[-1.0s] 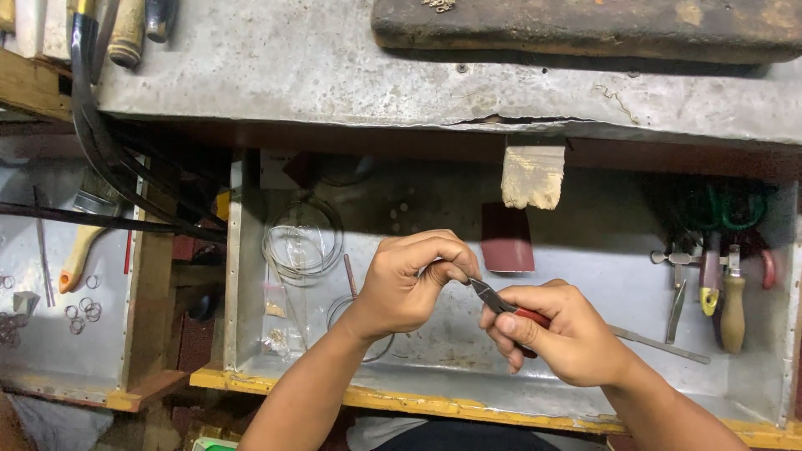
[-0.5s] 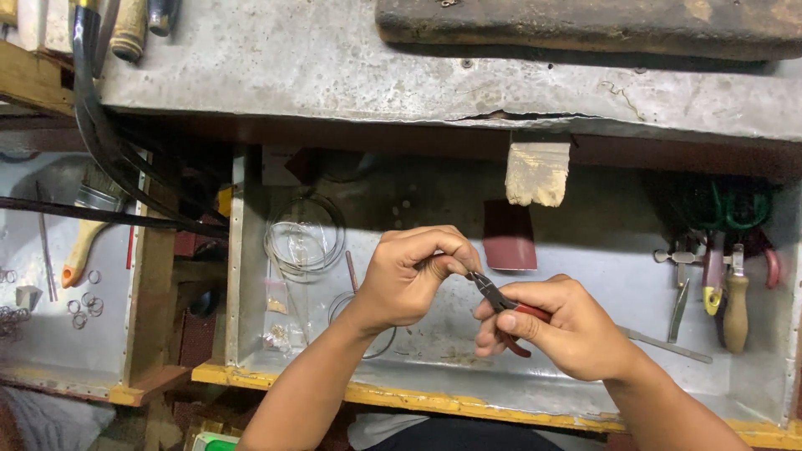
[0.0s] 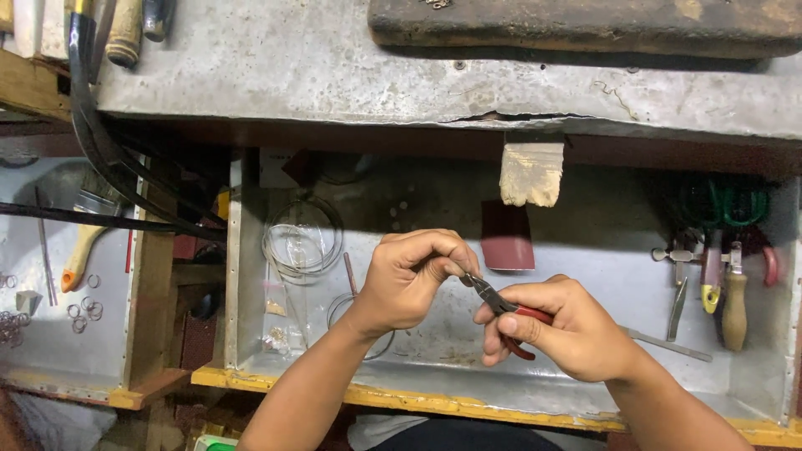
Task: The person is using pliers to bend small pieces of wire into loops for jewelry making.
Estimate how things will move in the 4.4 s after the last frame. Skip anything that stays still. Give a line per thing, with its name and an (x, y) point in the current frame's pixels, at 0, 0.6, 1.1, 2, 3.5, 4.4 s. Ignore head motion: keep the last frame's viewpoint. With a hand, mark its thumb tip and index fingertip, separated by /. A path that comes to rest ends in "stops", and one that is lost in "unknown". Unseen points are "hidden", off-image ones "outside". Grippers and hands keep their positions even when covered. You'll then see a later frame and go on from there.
red-handled pliers: (500, 306) (498, 304) (545, 255) (539, 270) (497, 304) (499, 308)
curved length of wire: (441, 259) (437, 259) (394, 285) (346, 314) stops
left hand: (456, 262)/(468, 271) (460, 256)/(465, 270) (413, 252)/(437, 247) (456, 160)/(442, 190) (461, 250)/(472, 257) (461, 264)/(471, 268)
right hand: (498, 321)/(476, 323) (499, 320)/(491, 336) (545, 269)/(518, 270) (537, 281)/(513, 286) (495, 318)/(475, 322) (497, 320)/(478, 326)

